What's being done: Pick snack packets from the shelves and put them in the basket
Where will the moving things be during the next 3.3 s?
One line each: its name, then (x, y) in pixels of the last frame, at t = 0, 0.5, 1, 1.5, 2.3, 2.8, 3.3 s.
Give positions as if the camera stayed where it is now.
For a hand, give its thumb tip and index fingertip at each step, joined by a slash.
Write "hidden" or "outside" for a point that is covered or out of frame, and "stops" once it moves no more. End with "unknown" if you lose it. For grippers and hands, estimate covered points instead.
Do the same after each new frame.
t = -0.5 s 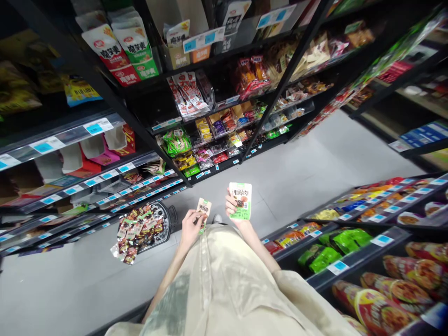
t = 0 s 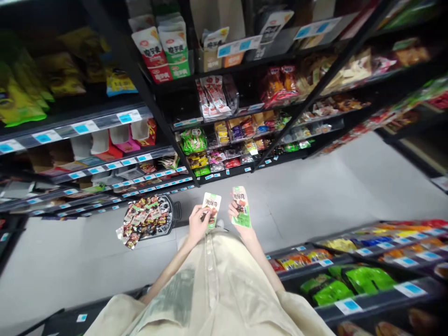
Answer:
white and green snack packet: (211, 209) (211, 207) (214, 227) (204, 208) (193, 185) (182, 175) (166, 166)
white and green snack packet: (241, 206) (217, 202) (218, 228) (207, 208) (195, 185) (183, 174) (167, 166)
display box of green packets: (168, 163) (168, 163) (168, 163) (168, 163) (162, 163) (161, 169) (159, 173)
left hand: (209, 212)/(211, 211) (212, 213)/(210, 207) (213, 234)/(213, 219) (204, 214)/(204, 203) (173, 164)/(164, 163) (170, 177)/(162, 173) (169, 182)/(162, 178)
right hand: (236, 201)/(234, 197) (217, 205)/(222, 205) (218, 227)/(218, 222) (202, 213)/(204, 208) (190, 185)/(197, 185) (177, 175)/(183, 175) (172, 169)/(167, 166)

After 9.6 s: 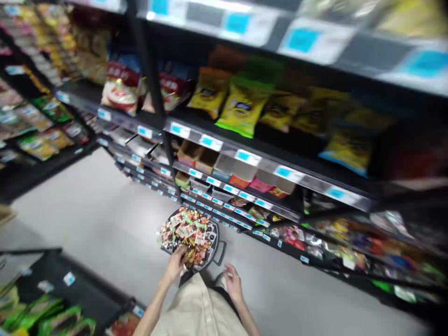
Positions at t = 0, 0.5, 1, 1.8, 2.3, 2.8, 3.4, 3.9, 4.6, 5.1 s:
dark red snack packet: (188, 256) (261, 294) (287, 304) (303, 319) (300, 317) (302, 334) outside (296, 333) (293, 324) (295, 326)
dark red snack packet: (190, 257) (270, 311) (305, 315) (343, 335) outside outside outside outside outside outside
left hand: (189, 256)/(189, 256) (269, 285)/(257, 284) (298, 316)/(284, 297) (306, 324)/(291, 310) (302, 324)/(287, 304) (309, 334)/outside outside outside (306, 332)/outside (309, 334)/outside
right hand: (223, 270)/(223, 267) (265, 312)/(260, 301) (308, 330)/(293, 316) outside/(336, 335) outside outside outside unknown

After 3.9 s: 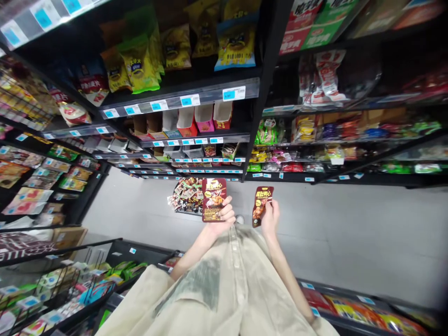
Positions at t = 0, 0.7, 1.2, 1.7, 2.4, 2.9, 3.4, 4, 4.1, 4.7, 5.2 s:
dark red snack packet: (214, 200) (216, 197) (217, 198) (221, 199) (238, 204) (236, 204) (222, 197) (239, 202) (241, 204) (245, 200) (239, 218)
dark red snack packet: (267, 206) (284, 210) (279, 209) (280, 211) (242, 204) (246, 204) (257, 201) (243, 201) (244, 203) (248, 201) (241, 219)
left hand: (227, 201)/(222, 206) (228, 199)/(224, 204) (229, 200)/(225, 205) (229, 198)/(226, 204) (235, 199)/(232, 192) (245, 210)/(237, 194) (229, 198)/(223, 192) (244, 204)/(239, 193) (248, 208)/(242, 195) (246, 213)/(239, 196) (231, 223)/(237, 212)

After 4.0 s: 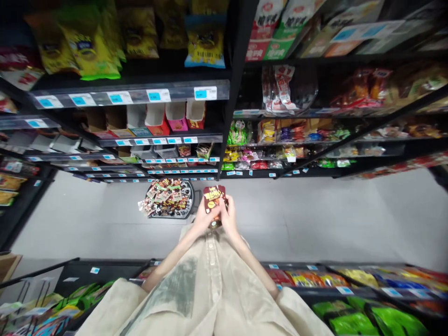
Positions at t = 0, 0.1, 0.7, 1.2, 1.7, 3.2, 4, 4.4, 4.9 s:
dark red snack packet: (214, 203) (215, 204) (219, 200) (214, 219) (208, 201) (225, 183) (179, 203) (184, 202) (180, 197)
dark red snack packet: (217, 202) (218, 203) (222, 201) (216, 219) (211, 201) (226, 181) (181, 202) (185, 202) (182, 197)
dark red and white display box: (184, 151) (184, 151) (184, 151) (184, 151) (184, 151) (185, 155) (188, 191) (193, 188) (186, 184)
left hand: (218, 205)/(213, 194) (222, 208)/(216, 195) (220, 213)/(213, 196) (206, 224)/(212, 213) (199, 200)/(195, 199) (191, 161)/(180, 159) (190, 207)/(176, 199) (191, 206)/(180, 198) (186, 200)/(178, 194)
right hand: (222, 200)/(221, 198) (221, 200)/(220, 197) (222, 195)/(219, 196) (215, 220)/(212, 211) (211, 199)/(211, 193) (227, 181)/(229, 183) (188, 199)/(181, 195) (186, 201)/(181, 198) (182, 200)/(178, 190)

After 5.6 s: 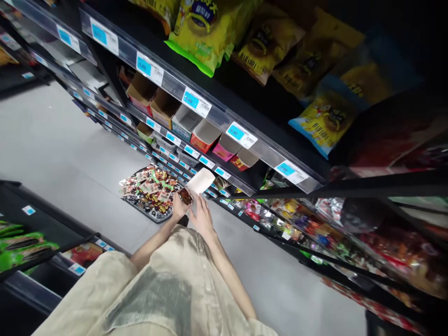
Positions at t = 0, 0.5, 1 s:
dark red snack packet: (186, 197) (197, 180) hidden
dark red snack packet: (187, 197) (198, 180) hidden
dark red and white display box: (196, 187) (202, 173) (206, 172)
left hand: (191, 202)/(183, 191) (202, 187)/(193, 178) (213, 179)/(204, 170)
right hand: (192, 210)/(196, 194) (207, 219)/(209, 208) (213, 224)/(215, 216)

